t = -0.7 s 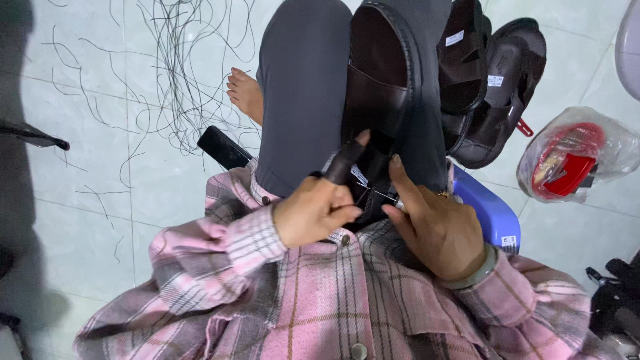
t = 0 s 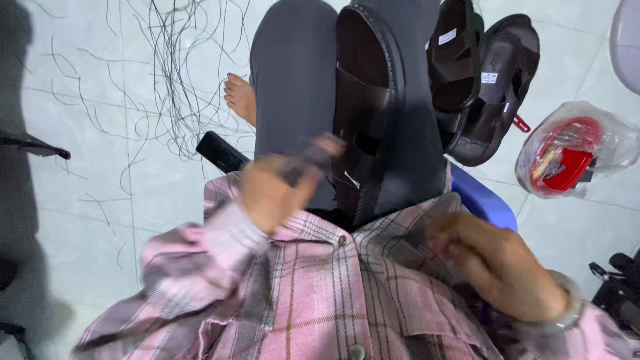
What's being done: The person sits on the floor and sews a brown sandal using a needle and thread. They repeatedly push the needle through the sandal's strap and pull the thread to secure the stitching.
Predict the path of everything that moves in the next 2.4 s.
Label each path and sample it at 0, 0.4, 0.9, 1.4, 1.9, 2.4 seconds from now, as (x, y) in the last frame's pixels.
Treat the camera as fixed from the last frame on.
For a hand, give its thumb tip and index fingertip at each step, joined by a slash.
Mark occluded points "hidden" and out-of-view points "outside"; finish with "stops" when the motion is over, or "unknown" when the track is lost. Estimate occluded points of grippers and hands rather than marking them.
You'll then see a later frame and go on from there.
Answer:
brown leather sandal: (366, 112) (365, 111) (367, 112) (364, 112) (365, 109) (362, 98)
sewing needle with handle (awl): (445, 243) (418, 211) (408, 207) (411, 225) (416, 208) (419, 193)
black sewing thread: (335, 177) (322, 168) (324, 167) (330, 186) (349, 186) (287, 128)
left hand: (316, 174)/(309, 168) (330, 197)/(302, 205) (323, 202)/(308, 208) (348, 223)/(349, 221) (329, 184)/(308, 186) (253, 65)/(251, 98)
right hand: (450, 246)/(437, 248) (382, 210)/(383, 213) (381, 204)/(383, 202) (387, 208)/(376, 208) (504, 171)/(499, 153) (394, 190)/(418, 200)

